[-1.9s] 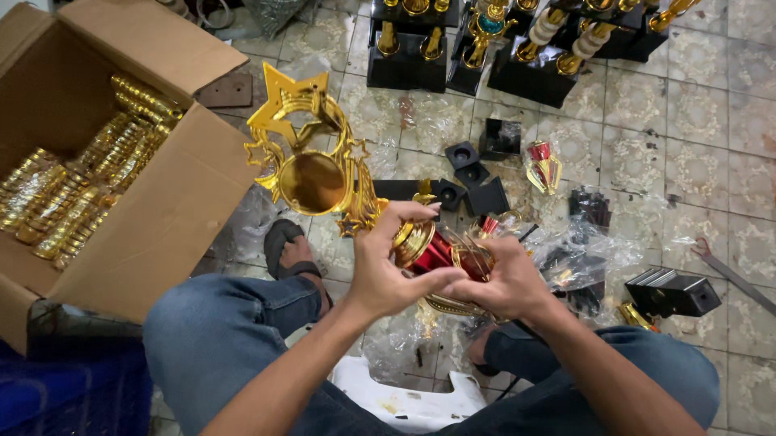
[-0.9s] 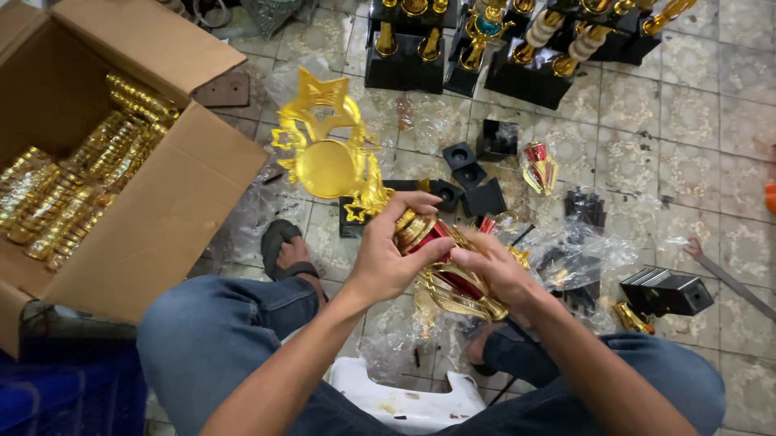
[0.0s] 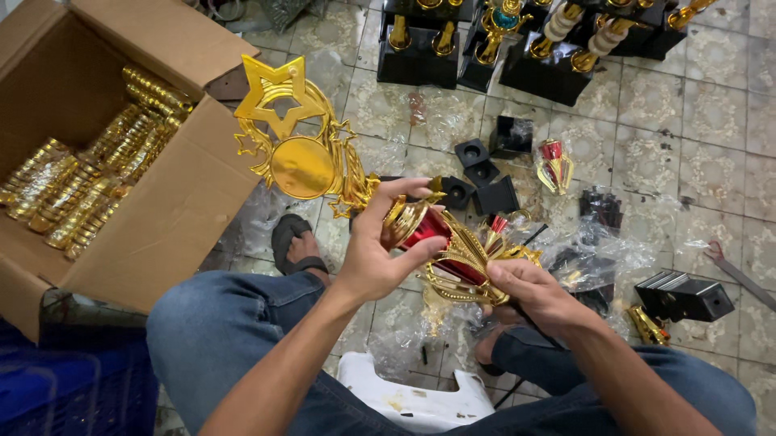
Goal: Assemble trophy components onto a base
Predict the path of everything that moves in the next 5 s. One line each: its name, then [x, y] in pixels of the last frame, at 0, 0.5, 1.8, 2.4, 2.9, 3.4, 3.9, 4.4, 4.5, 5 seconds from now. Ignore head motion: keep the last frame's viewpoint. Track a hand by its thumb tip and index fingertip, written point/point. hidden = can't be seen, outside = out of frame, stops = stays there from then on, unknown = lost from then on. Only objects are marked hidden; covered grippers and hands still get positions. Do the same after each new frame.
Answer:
gold star trophy topper with black rod: [303, 157] [291, 160] [313, 145] [383, 140] [368, 131] [87, 142] [297, 249] [327, 253] [330, 249] [329, 238]
red and gold trophy cup body: [453, 252] [445, 250] [441, 248] [458, 279] [458, 275] [497, 264] [538, 242] [519, 229] [518, 232] [487, 267]
round gold cup lid: [405, 222] [405, 226] [402, 213] [448, 248] [449, 256] [483, 254] [540, 211] [521, 208] [521, 211] [494, 245]
left hand: [431, 244]/[428, 184] [459, 278]/[429, 188] [461, 265]/[412, 191] [471, 285]/[459, 237] [433, 231]/[452, 207] [200, 172]/[203, 153] [342, 258]/[341, 253] [384, 269]/[366, 255] [401, 274]/[379, 264] [502, 290]/[494, 223]
right hand: [487, 269]/[474, 290] [462, 294]/[462, 282] [466, 279]/[454, 280] [433, 303]/[454, 232] [437, 294]/[453, 239] [485, 278]/[487, 251] [516, 238]/[560, 206] [506, 234]/[543, 209] [504, 236]/[542, 209] [476, 278]/[498, 227]

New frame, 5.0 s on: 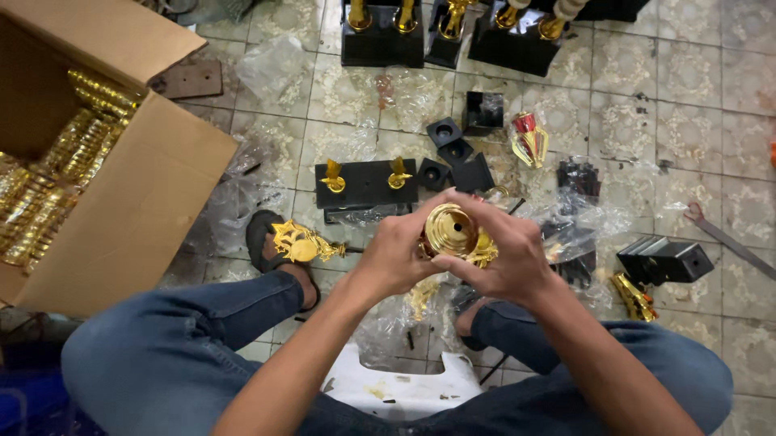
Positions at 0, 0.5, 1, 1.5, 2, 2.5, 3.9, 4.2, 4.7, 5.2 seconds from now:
red and gold trophy cup body: [446, 252] [432, 247] [418, 259] [432, 246] stops
round gold cup lid: [451, 229] [520, 194] [538, 196] [478, 212] [380, 202] [384, 203] [395, 196] [395, 190] [403, 173] [403, 178]
green and black cutting pliers: hidden hidden hidden hidden hidden hidden [516, 256] [532, 237] [482, 215] [456, 214]
left hand: [463, 275]/[454, 206] [438, 280]/[430, 243] [420, 236]/[401, 247] [482, 209]/[478, 214] [386, 196]/[397, 201] [388, 206]/[400, 202] [395, 207]/[393, 175] [398, 198]/[397, 184] [400, 182]/[401, 178] [403, 167]/[423, 158]
right hand: [435, 265]/[454, 210] [536, 183]/[527, 206] [563, 181]/[550, 201] [492, 199]/[481, 207] [473, 273]/[469, 278] [446, 275]/[481, 262] [513, 263]/[519, 278] [545, 250]/[511, 216] [471, 252]/[470, 226] [463, 249]/[462, 191]

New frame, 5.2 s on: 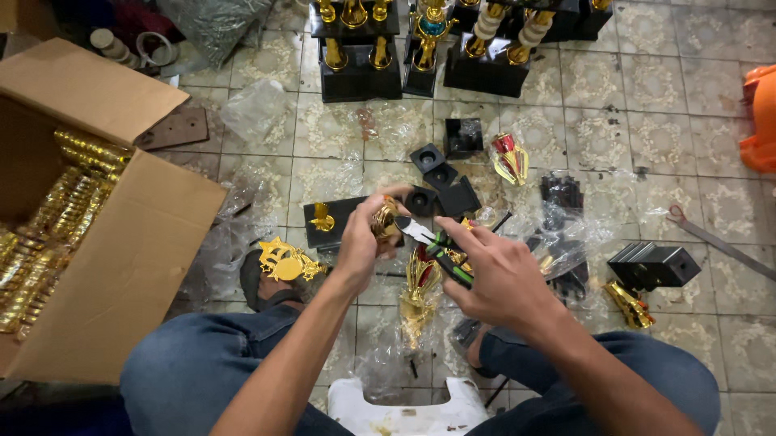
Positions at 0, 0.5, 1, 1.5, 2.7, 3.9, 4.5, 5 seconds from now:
round gold cup lid: [386, 218] [387, 223] [394, 229] [383, 249] [383, 269] hidden hidden hidden
green and black cutting pliers: [439, 248] [442, 248] [429, 268] [419, 273] [443, 312] [422, 280] [421, 286] [442, 315]
left hand: [383, 208]/[403, 196] [382, 202]/[410, 213] [396, 237]/[408, 240] [385, 240]/[400, 254] [383, 284]/[399, 275] [380, 254]/[387, 274] [386, 261]/[400, 277] [386, 290]/[402, 281]
right hand: [450, 283]/[443, 226] [448, 272]/[437, 241] [440, 291]/[426, 284] [436, 291]/[416, 271] [445, 319]/[428, 323] [432, 296]/[410, 287] [436, 311]/[419, 290] [445, 321]/[435, 335]

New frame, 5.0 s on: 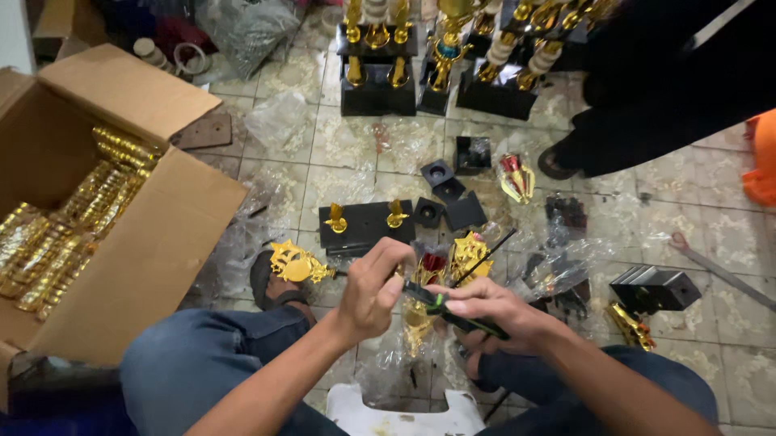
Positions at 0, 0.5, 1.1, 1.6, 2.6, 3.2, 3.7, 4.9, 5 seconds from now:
gold star trophy topper with black rod: [297, 265] [297, 265] [297, 265] [297, 265] [297, 265] [297, 265] [297, 265] [350, 306] [381, 318]
round gold cup lid: hidden hidden hidden [403, 290] [402, 288] [372, 262] [350, 279] [356, 284] [344, 278]
green and black cutting pliers: [449, 309] [429, 312] [436, 352] [446, 349] [442, 341] [474, 310] [540, 324] stops
left hand: [399, 280]/[413, 274] [399, 264]/[405, 284] [397, 291]/[418, 294] [403, 286]/[412, 301] [404, 282]/[418, 297] [385, 265]/[393, 254] [349, 263]/[366, 266] [352, 275]/[363, 267] [340, 267]/[350, 260]
right hand: [451, 316]/[440, 330] [432, 330]/[421, 303] [441, 346]/[429, 340] [438, 351]/[428, 322] [443, 344]/[431, 319] [467, 334]/[468, 313] [466, 317]/[467, 310] [422, 324]/[421, 326] [455, 334]/[454, 327]

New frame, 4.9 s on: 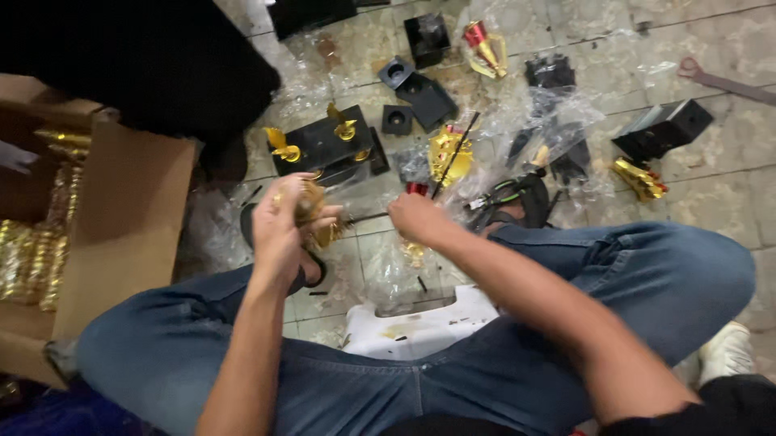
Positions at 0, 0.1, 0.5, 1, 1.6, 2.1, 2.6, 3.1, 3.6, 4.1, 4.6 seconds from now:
gold star trophy topper with black rod: [325, 230] [353, 232] [398, 78] outside [760, 18] [770, 42] outside [582, 43] [571, 77] [499, 166] [503, 206]
round gold cup lid: [306, 201] [289, 197] [357, 199] [462, 201] [462, 176] [475, 184] [475, 181] [494, 170] [483, 158] [481, 132] [475, 153]
left hand: [297, 192]/[309, 183] [279, 187]/[291, 178] [337, 188]/[358, 187] [462, 186]/[479, 185] [448, 164]/[464, 165] [459, 166]/[479, 175] [462, 165]/[472, 164] [477, 159]/[501, 167] [473, 148]/[498, 142] [467, 148]/[472, 130] [474, 176]/[465, 150]
right hand: [405, 230]/[406, 232] [436, 229]/[436, 223] [551, 161]/[545, 171] [563, 140]/[591, 118] [592, 121]/[639, 110] [511, 155]/[531, 147] [489, 187]/[528, 82] [509, 141]/[493, 136] [486, 146]/[472, 134] [508, 143]/[494, 120] [480, 175]/[476, 139]

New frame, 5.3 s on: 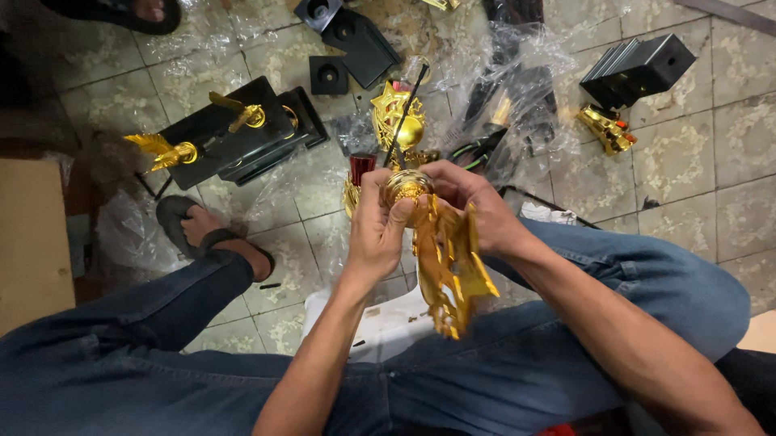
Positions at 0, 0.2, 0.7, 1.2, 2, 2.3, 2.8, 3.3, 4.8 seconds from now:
gold star trophy topper with black rod: [446, 260] [420, 203] [588, 65] [628, 64] [671, 100] [620, 151] [590, 212] [516, 80] outside
red and gold trophy cup body: [359, 179] [359, 179] [367, 181] [373, 185] [399, 185] [391, 186] [381, 177] [403, 169] [348, 186]
round gold cup lid: [407, 189] [392, 181] [533, 95] [551, 87] [493, 131] [465, 147] [435, 179] [415, 156] [385, 129]
left hand: [404, 203]/[403, 186] [391, 182]/[396, 175] [377, 190]/[341, 172] [387, 207]/[355, 179] [411, 209]/[380, 179] [405, 205]/[373, 181] [397, 193]/[367, 168] [436, 191]/[389, 139] [390, 200]/[371, 134]
right hand: [420, 209]/[408, 184] [423, 220]/[412, 153] [549, 66]/[551, 73] [587, 67]/[588, 56] [517, 119]/[506, 112] [489, 147]/[482, 139] [442, 195]/[442, 177] [422, 143]/[404, 139] [383, 174]/[357, 111]

